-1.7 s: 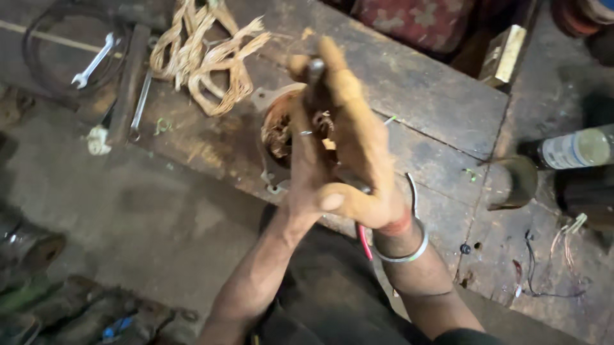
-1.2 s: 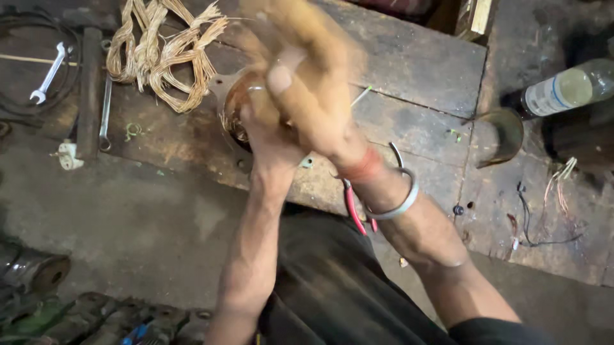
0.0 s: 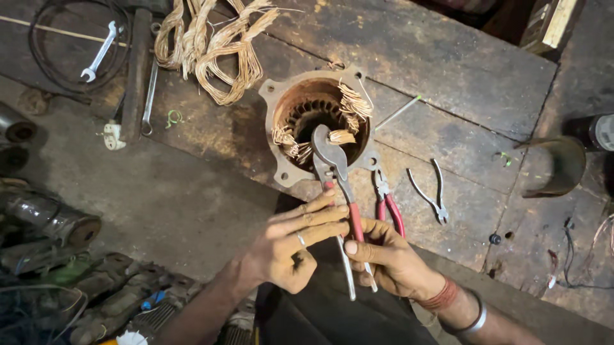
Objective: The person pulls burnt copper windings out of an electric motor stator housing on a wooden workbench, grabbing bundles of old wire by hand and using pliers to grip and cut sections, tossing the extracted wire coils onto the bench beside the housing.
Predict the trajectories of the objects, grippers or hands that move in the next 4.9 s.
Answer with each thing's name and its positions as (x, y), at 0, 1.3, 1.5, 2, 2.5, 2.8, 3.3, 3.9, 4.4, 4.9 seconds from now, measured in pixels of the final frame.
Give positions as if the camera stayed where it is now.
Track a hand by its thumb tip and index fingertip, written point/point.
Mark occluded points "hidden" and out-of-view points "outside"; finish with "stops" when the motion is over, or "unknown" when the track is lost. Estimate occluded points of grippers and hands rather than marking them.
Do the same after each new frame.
cable cutter with red and bare metal handles: (340, 192) (424, 192) (424, 182) (463, 167) stops
red-handled combination pliers: (386, 199) (386, 199) (386, 199) (386, 199) (386, 199) (386, 199) (386, 199) (407, 202) (456, 194) (456, 194)
thin pen with green tip: (397, 113) (397, 113) (397, 113) (397, 113) (397, 113) (397, 113) (397, 113) (397, 113) (397, 113) (415, 115)
left hand: (298, 245)/(333, 225) (322, 145)/(311, 76) (306, 142)/(295, 94) (307, 146)/(268, 104) (308, 145)/(277, 113) (309, 145)/(279, 115) (303, 150)/(270, 124) (330, 194)/(303, 173) (390, 133)/(336, 82) (389, 120)/(368, 113)
right hand: (348, 246)/(338, 237) (409, 219)/(421, 234) (410, 207)/(436, 201) (329, 165)/(389, 85) (337, 133)/(375, 46) (350, 131)/(365, 62) (388, 119)/(383, 104) (402, 195)/(409, 188) (411, 154)/(416, 146) (401, 143)/(406, 138)

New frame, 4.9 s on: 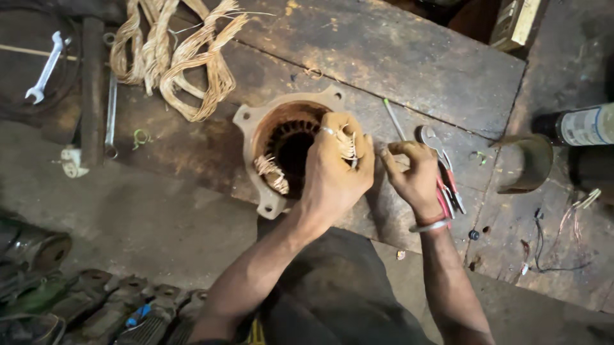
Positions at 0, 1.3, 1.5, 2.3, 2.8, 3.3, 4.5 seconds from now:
cylindrical motor stator housing: (297, 151) (176, 186) (193, 194) (358, 168) (350, 178) (362, 172) (316, 190)
left hand: (373, 139)/(352, 134) (80, 176)/(79, 181) (83, 187)/(84, 195) (264, 167)/(244, 144) (289, 187)/(277, 143) (295, 148)/(309, 134) (332, 182)/(357, 143)
right hand: (383, 150)/(387, 143) (219, 184)/(226, 174) (232, 202)/(253, 189) (354, 181)/(367, 169) (334, 185)/(345, 158) (381, 194)/(383, 184) (244, 216)/(257, 201)

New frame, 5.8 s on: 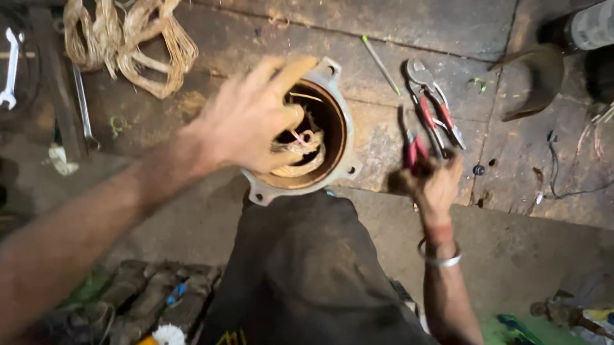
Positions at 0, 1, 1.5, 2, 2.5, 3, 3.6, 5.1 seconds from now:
cylindrical motor stator housing: (293, 132) (302, 139) (302, 138) (301, 152) (290, 152) (290, 152) (296, 167) (299, 142)
red-handled combination pliers: (412, 151) (361, 246) (304, 185) (336, 220) (325, 237) (316, 248) (303, 247) (285, 287)
left hand: (296, 153)/(283, 121) (296, 175)/(284, 148) (286, 170)/(287, 151) (332, 124)/(340, 73) (305, 163)/(361, 102) (290, 176)/(353, 145) (281, 200)/(286, 192) (280, 173)/(293, 173)
right hand: (400, 167)/(415, 156) (393, 293)/(415, 257) (363, 187)/(352, 191) (362, 280)/(360, 248) (344, 327)/(323, 309) (329, 333)/(315, 306) (310, 298)/(316, 271) outside/(296, 301)

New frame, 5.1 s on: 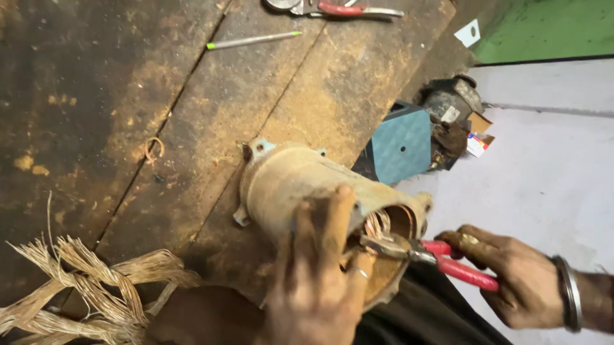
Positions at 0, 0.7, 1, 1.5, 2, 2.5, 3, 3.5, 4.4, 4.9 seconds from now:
cylindrical motor stator housing: (326, 213) (349, 226) (344, 224) (335, 222) (333, 205) (329, 203) (322, 200) (339, 234) (344, 214) (350, 229)
red-handled combination pliers: (432, 256) (411, 216) (423, 201) (425, 204) (418, 204) (429, 204) (430, 197) (437, 191) (442, 181) (449, 199)
left hand: (363, 261)/(360, 237) (331, 227)/(334, 209) (344, 218)/(342, 214) (336, 203)/(331, 177) (346, 156)/(282, 130) (373, 211)/(339, 195) (379, 209)/(336, 209) (368, 213)/(334, 200) (356, 194)/(339, 165) (394, 214)/(377, 177)
right hand: (493, 279)/(443, 246) (472, 253)/(420, 232) (514, 221)/(425, 213) (512, 232)/(441, 236) (502, 248)/(434, 229) (530, 215)/(428, 209) (518, 192)/(420, 203) (539, 208)/(468, 224) (506, 202)/(458, 171) (465, 212)/(474, 181)

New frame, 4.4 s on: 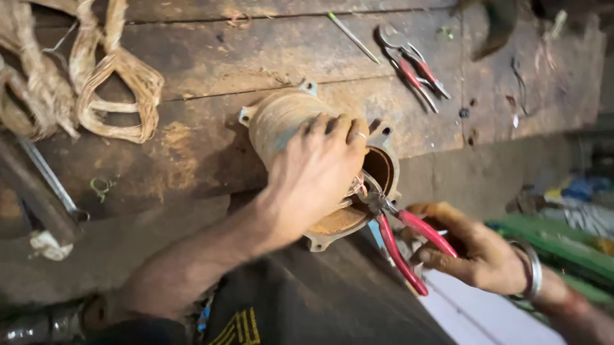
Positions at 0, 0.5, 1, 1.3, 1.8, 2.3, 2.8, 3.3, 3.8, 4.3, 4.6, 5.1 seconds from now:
cylindrical motor stator housing: (321, 161) (318, 171) (327, 161) (322, 154) (319, 136) (317, 142) (313, 140) (312, 155) (311, 136) (317, 145) (318, 161) (324, 156)
red-handled combination pliers: (393, 218) (388, 237) (377, 260) (370, 261) (373, 255) (366, 245) (367, 232) (354, 243) (365, 282) (361, 263) (361, 214) (377, 210)
left hand: (344, 152)/(353, 119) (355, 189)/(371, 144) (352, 225)/(367, 170) (317, 195)/(345, 151) (324, 178)/(342, 120) (298, 163)/(333, 118) (292, 154)/(327, 102) (291, 149)/(329, 108) (309, 161)/(333, 127) (319, 154)/(336, 123) (312, 132)/(327, 95) (336, 172)/(357, 98)
right hand: (429, 260)/(408, 222) (391, 260)/(416, 231) (396, 287)/(413, 256) (395, 292)/(410, 259) (403, 279)/(415, 249) (389, 262)/(412, 248) (383, 248)/(415, 231) (362, 292)/(395, 264) (375, 323)/(397, 281) (363, 308)/(389, 260) (361, 270)/(394, 219) (369, 313)/(465, 264)

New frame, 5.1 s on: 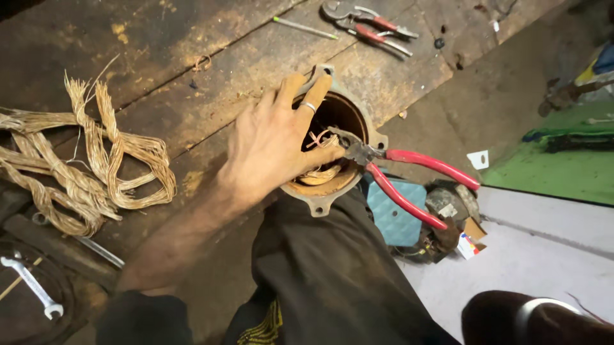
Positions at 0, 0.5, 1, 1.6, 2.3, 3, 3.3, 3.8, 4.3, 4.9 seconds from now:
cylindrical motor stator housing: (319, 140) (317, 139) (312, 136) (312, 134) (314, 136) (307, 116) (301, 105) (291, 100) (294, 104) (307, 114)
red-handled combination pliers: (386, 165) (385, 156) (381, 146) (381, 136) (384, 141) (418, 140) (375, 109) (371, 96) (360, 95) (412, 167)
left hand: (335, 149)/(322, 77) (313, 119)/(318, 74) (295, 120)/(304, 69) (295, 119)/(298, 66) (298, 122)/(302, 72) (299, 101)/(290, 83) (323, 115)/(296, 108) (306, 114)/(291, 105) (309, 112)/(283, 103) (294, 92)/(276, 44)
right hand: (413, 254)/(479, 175) (376, 202)/(469, 94) (412, 191)/(488, 113) (436, 188)/(503, 103) (392, 171)/(414, 110) (419, 165)/(429, 142) (366, 123)/(376, 99) (378, 49)/(386, 23) (364, 110)/(364, 95) (446, 201)/(405, 167)

